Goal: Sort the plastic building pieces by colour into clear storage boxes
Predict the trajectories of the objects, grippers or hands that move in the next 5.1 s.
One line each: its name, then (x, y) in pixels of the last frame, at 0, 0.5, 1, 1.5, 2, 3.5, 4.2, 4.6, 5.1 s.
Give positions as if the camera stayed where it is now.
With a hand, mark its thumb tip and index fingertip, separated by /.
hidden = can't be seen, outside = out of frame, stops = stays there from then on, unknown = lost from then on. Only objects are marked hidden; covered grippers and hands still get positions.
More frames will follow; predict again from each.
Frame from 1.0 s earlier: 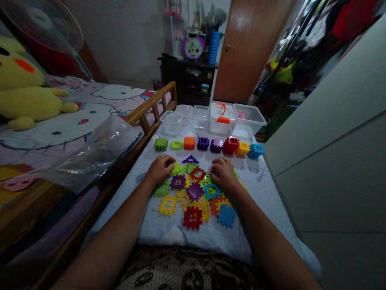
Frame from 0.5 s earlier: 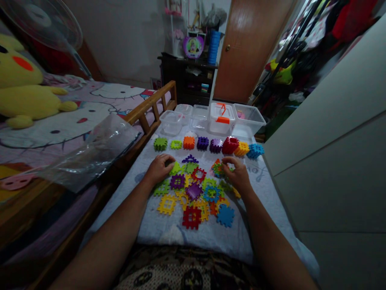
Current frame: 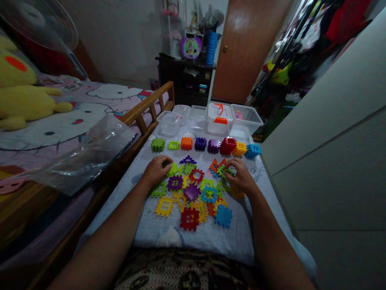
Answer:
green square window tile: (228, 171) (228, 169) (228, 174) (229, 175) (219, 168) (210, 174) (181, 160) (157, 141) (157, 141)
left hand: (171, 166)/(172, 164) (171, 166)/(171, 164) (171, 166)/(171, 164) (171, 166)/(171, 164) (171, 166)/(172, 164) (204, 181)/(209, 169) (177, 167)/(179, 154) (152, 147)/(156, 137) (151, 148)/(159, 137)
right hand: (225, 173)/(225, 170) (227, 172)/(229, 165) (226, 180)/(230, 170) (226, 180)/(233, 173) (218, 174)/(220, 164) (209, 182)/(210, 168) (222, 171)/(221, 164) (228, 168)/(226, 164) (228, 168)/(225, 165)

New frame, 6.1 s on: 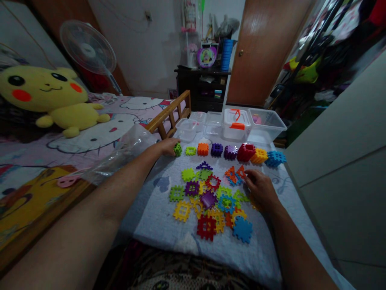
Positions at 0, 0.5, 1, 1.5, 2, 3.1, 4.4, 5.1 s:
orange square tile: (231, 219) (231, 219) (231, 219) (231, 219) (231, 219) hidden (214, 183) (212, 182)
solid blue square tile: (242, 229) (242, 229) (242, 229) (242, 229) (242, 229) (244, 225) (230, 185) (233, 187)
blue square tile with round hole: (226, 203) (226, 203) (226, 203) (226, 203) (226, 203) (224, 189) hidden hidden
red square window tile: (206, 227) (206, 227) (206, 227) (206, 227) (209, 215) (197, 204) hidden (192, 202)
solid purple square tile: (209, 199) (209, 199) (209, 199) (209, 199) hidden (207, 190) hidden hidden
lime triangle tile: (241, 197) (241, 197) (241, 197) (241, 197) (241, 197) (242, 194) (233, 210) (233, 210)
left hand: (174, 156)/(180, 144) (184, 179)/(190, 170) (184, 176)/(189, 164) (204, 217)/(207, 193) (211, 214)/(216, 196) (241, 215)/(239, 215) (224, 211)/(226, 210) (226, 210)/(225, 212)
right hand: (246, 178)/(243, 174) (245, 178)/(243, 175) (245, 178)/(243, 175) (244, 179)/(242, 176) (244, 179)/(241, 175) (244, 179)/(241, 175) (227, 193)/(224, 177) (228, 188)/(226, 181)

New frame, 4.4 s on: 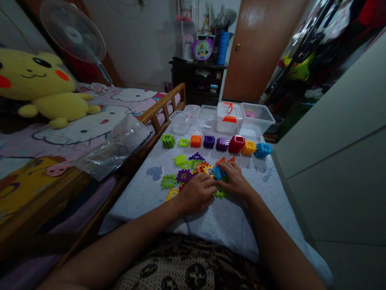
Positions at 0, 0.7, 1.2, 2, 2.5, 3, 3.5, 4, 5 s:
lime square window tile: hidden hidden (215, 186) (214, 177) stops
solid blue square tile: (218, 172) (221, 173) (227, 177) (229, 178) (221, 168) stops
yellow square frame tile: hidden hidden hidden hidden (235, 183) (247, 186) stops
left hand: (213, 196)/(215, 195) (215, 196)/(214, 198) (209, 193)/(211, 192) (210, 187)/(211, 184) (208, 187)/(214, 166) (208, 184)/(212, 167) (209, 184)/(213, 167) (208, 184)/(212, 168) (206, 185)/(213, 173)
right hand: (217, 181)/(215, 166) (218, 177)/(217, 171) (222, 187)/(225, 183) (227, 183)/(225, 181) (230, 170)/(228, 168) (214, 184)/(212, 185) (220, 183)/(215, 168) (220, 184)/(214, 167) (216, 185)/(212, 170)

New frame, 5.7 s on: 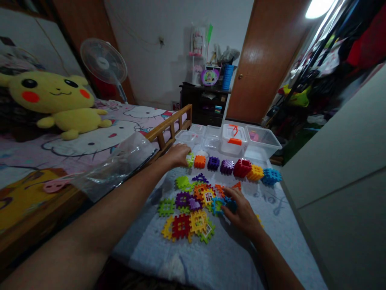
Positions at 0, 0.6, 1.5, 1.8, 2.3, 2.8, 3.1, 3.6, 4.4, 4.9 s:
solid lime square tile: (182, 182) (182, 182) (184, 180) (184, 182) (188, 159) (190, 159) (191, 161) (188, 160) stops
orange square tile: (201, 190) (201, 190) (201, 190) (201, 190) (201, 190) (201, 190) (201, 190) (198, 189) (193, 189) (194, 189)
left hand: (186, 164)/(189, 154) (186, 169)/(189, 160) (181, 184)/(185, 177) (181, 190)/(185, 175) (182, 164)/(188, 155) (188, 164)/(190, 157) (188, 162)/(193, 155) (200, 194)/(198, 190) (190, 194)/(194, 188) (190, 196)/(196, 188)
right hand: (224, 206)/(222, 190) (226, 205)/(223, 191) (229, 200)/(226, 190) (229, 199)/(227, 191) (228, 200)/(226, 191) (229, 200)/(226, 191) (230, 199)/(228, 191) (231, 197)/(229, 191) (231, 198)/(229, 193) (233, 197)/(231, 190)

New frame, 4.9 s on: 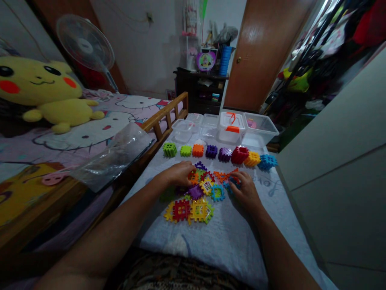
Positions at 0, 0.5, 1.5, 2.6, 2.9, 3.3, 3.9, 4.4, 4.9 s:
orange square tile: (193, 176) (191, 151) (199, 147) stops
solid blue square tile: (232, 183) (232, 183) (232, 183) (231, 194) (234, 191) (217, 194) (219, 194) (249, 181) (251, 182)
blue square tile with round hole: (218, 193) (218, 193) (218, 193) (218, 193) (218, 193) (216, 195) (219, 195) (249, 183) (250, 184)
left hand: (190, 184)/(195, 176) (192, 159)/(194, 149) (196, 152)/(200, 145) (190, 202)/(189, 182) (190, 189)/(188, 177) (189, 172)/(188, 170) (186, 173)/(187, 170) stops
right hand: (231, 182)/(229, 176) (230, 184)/(228, 176) (231, 186)/(229, 183) (232, 204)/(227, 188) (233, 197)/(230, 185) (217, 201)/(213, 185) (219, 201)/(216, 186) (247, 185)/(250, 179) (250, 187)/(251, 178)

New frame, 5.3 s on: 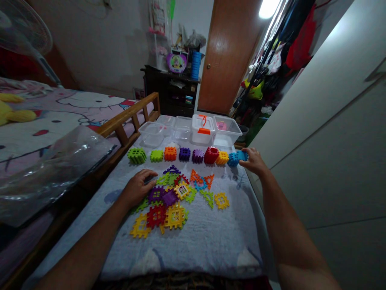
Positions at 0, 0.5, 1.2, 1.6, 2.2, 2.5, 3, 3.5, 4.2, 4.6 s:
blue triangle tile: (200, 186) (200, 186) (200, 186) (200, 186) (199, 186) (204, 188) (212, 183) (216, 181) (238, 154) (236, 154)
right hand: (240, 162)/(241, 152) (236, 162)/(235, 150) (237, 162)/(236, 150) (209, 182)/(205, 176) (202, 186)/(198, 175) (209, 185)/(203, 178) (215, 180)/(214, 176) (215, 186)/(214, 178) (239, 160)/(237, 151) (238, 161)/(235, 152)

